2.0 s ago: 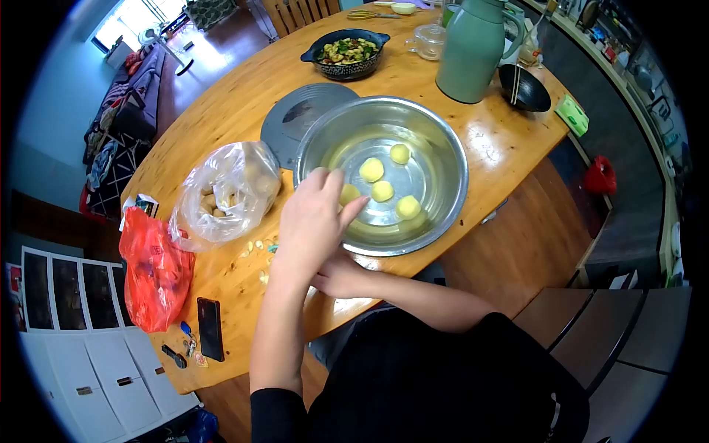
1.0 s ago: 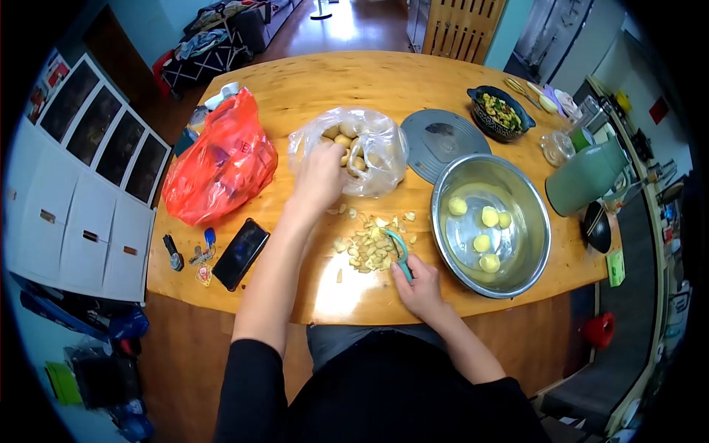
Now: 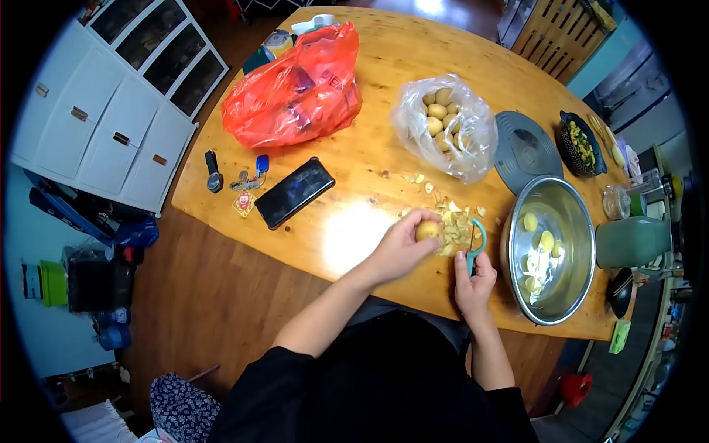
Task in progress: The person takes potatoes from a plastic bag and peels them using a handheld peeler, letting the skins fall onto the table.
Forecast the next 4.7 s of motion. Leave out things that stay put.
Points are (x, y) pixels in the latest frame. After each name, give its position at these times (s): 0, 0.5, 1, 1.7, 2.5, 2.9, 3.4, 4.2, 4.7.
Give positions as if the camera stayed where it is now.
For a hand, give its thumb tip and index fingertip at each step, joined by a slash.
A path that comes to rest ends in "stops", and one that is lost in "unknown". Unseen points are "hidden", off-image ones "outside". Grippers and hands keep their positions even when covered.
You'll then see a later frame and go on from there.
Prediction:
teal handheld peeler: (477, 245) (463, 241) (456, 248) (444, 241) (433, 239) (460, 230) (440, 235) (452, 230) (432, 236)
small potato with brown skin: (428, 231) (418, 243) (427, 244) (425, 243) (420, 236) (421, 231) (428, 238) (420, 231) (418, 233)
left hand: (438, 241)/(438, 223) (432, 254)/(424, 227) (417, 223)/(429, 224) (415, 228)/(419, 229) (415, 228)/(419, 220) (414, 219)/(417, 215) (420, 227)/(421, 223) (410, 219)/(412, 217) (415, 223)/(413, 217)
right hand: (458, 253)/(461, 259) (451, 260)/(449, 260) (453, 266)/(455, 268) (443, 264)/(449, 268) (434, 265)/(441, 268) (448, 252)/(449, 257) (439, 260)/(446, 264) (448, 254)/(452, 257) (432, 263)/(439, 266)

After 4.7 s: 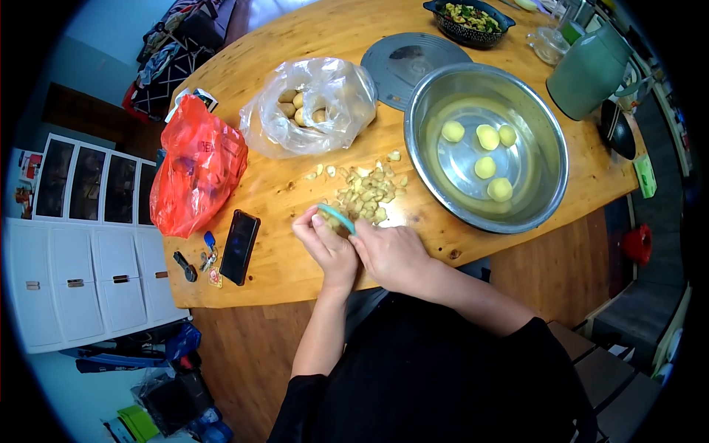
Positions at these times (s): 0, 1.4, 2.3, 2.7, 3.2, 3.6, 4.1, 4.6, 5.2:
teal handheld peeler: (339, 218) (362, 186) (341, 209) (345, 207) (356, 195) (365, 185) (343, 203) (368, 176) (373, 171)
small potato with brown skin: (329, 223) (330, 210) (335, 213) (336, 211) (336, 205) (339, 208) (334, 207) (332, 200) (327, 203)
left hand: (316, 217)/(317, 211) (311, 204)/(322, 203) (313, 204)/(325, 207) (316, 201)/(328, 205) (316, 198)/(328, 198) (319, 201)/(326, 200) (308, 196)/(327, 196) (310, 193)/(324, 193) (301, 193)/(323, 191)
right hand: (355, 241)/(367, 239) (364, 211)/(372, 216) (356, 230)/(367, 229) (357, 230)/(368, 231) (366, 219)/(377, 220) (375, 207)/(385, 207) (354, 227)/(367, 228) (368, 198)/(371, 212) (370, 193)/(378, 189)

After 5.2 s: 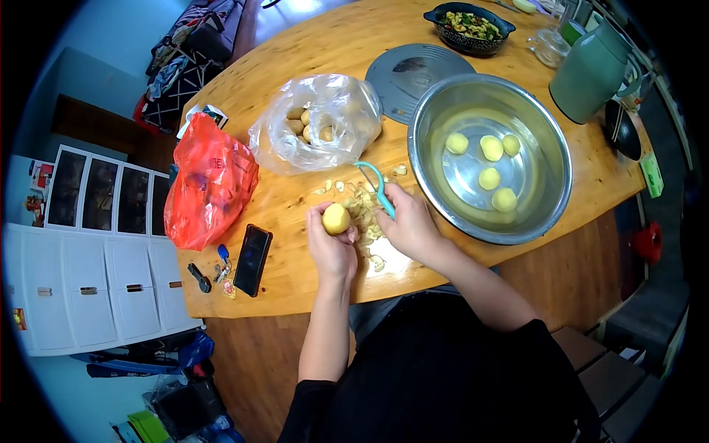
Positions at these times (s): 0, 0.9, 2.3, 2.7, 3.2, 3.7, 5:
teal handheld peeler: (379, 186) (372, 188) (373, 182) (352, 208) (355, 202) (373, 186) (365, 190)
left hand: (310, 209)/(332, 206) (314, 207)/(332, 203) (308, 202)/(332, 201) (325, 202)/(346, 208) (320, 201)/(338, 204) (317, 205)/(329, 202) (310, 204)/(323, 202)
right hand: (377, 208)/(385, 204) (379, 211)/(387, 212) (375, 203)/(383, 216) (366, 226)/(375, 225) (369, 223)/(381, 224) (377, 211)/(385, 218) (371, 214)/(378, 222)

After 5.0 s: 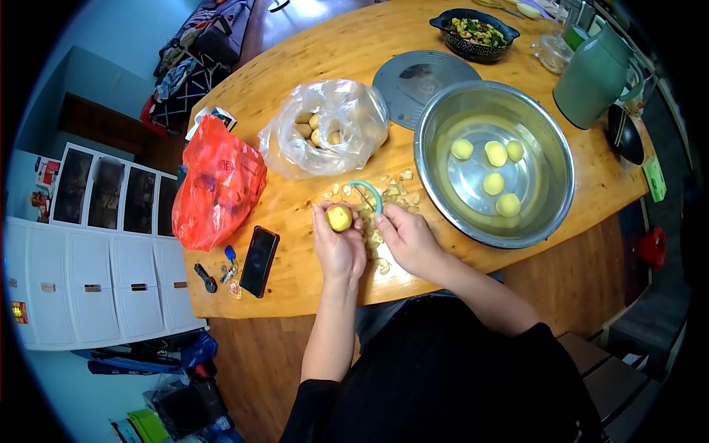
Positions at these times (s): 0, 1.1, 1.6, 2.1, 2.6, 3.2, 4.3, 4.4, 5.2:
teal handheld peeler: (372, 194) (377, 219) (359, 209) (375, 196) (353, 220) (363, 201) (357, 220) (354, 221) (359, 212)
right hand: (378, 218)/(384, 225) (381, 215)/(378, 231) (370, 231)/(379, 232) (380, 219)/(383, 230) (365, 240)/(375, 241) (373, 223)/(383, 229) (370, 239)/(381, 238) (369, 241)/(379, 239) (371, 231)/(383, 232)

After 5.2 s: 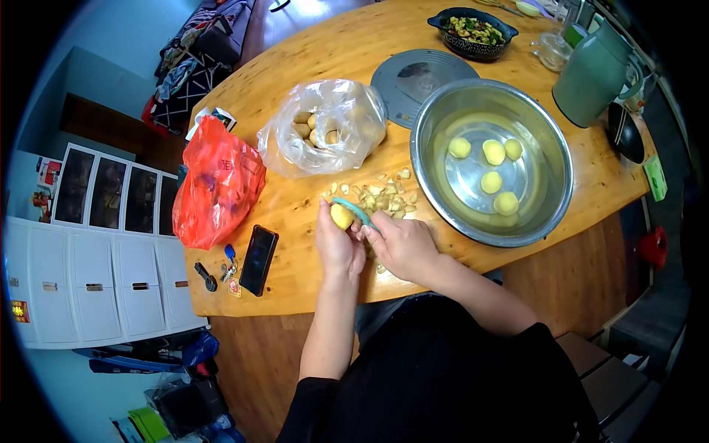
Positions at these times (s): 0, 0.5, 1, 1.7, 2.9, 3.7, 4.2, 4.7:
teal handheld peeler: (356, 210) (373, 195) (350, 212) (357, 208) (369, 192) (373, 192) (356, 211) (376, 195)
small potato with brown skin: (341, 216) (342, 218) (342, 218) (344, 213) (336, 213) (343, 214) (347, 216) (356, 218)
left hand: (321, 201)/(340, 205) (322, 201)/(335, 206) (321, 199)/(337, 201) (321, 199)/(345, 197) (313, 200)/(332, 200) (320, 198)/(339, 201) (319, 198)/(338, 203) (337, 201)/(348, 204)
right hand: (367, 230)/(379, 231) (379, 213)/(389, 217) (365, 230)/(376, 231) (369, 227)/(381, 228) (376, 216)/(381, 224) (380, 214)/(392, 217) (371, 232)/(382, 230) (368, 214)/(383, 218)

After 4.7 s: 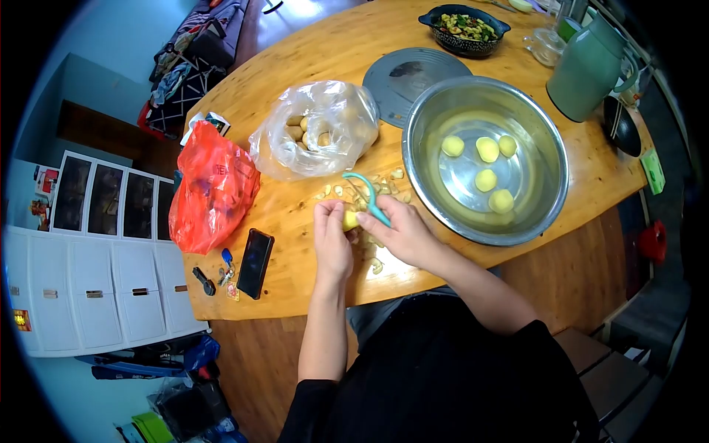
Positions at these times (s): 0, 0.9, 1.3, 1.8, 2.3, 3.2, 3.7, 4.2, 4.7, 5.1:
teal handheld peeler: (369, 196) (344, 227) (365, 195) (344, 222) (370, 190) (349, 215) (354, 208) (370, 193) (373, 193) (375, 187)
small potato with brown skin: (350, 219) (336, 227) (337, 223) (341, 219) (339, 218) (341, 222) (337, 218) (332, 219) (342, 216) (345, 216)
left hand: (330, 203)/(342, 205) (321, 207)/(339, 214) (319, 203)/(339, 207) (323, 202)/(340, 207) (322, 204)/(338, 210) (322, 211)/(336, 213) (316, 202)/(332, 206) (309, 205)/(331, 207) (319, 201)/(339, 198) (324, 203)/(343, 199)
right hand: (361, 215)/(377, 219) (366, 235)/(376, 233) (372, 217)/(383, 218) (363, 237)/(374, 234) (374, 213)/(383, 219) (368, 231)/(378, 230) (367, 228)/(378, 226) (376, 213)/(387, 216) (374, 215)/(387, 220) (370, 214)/(380, 206)

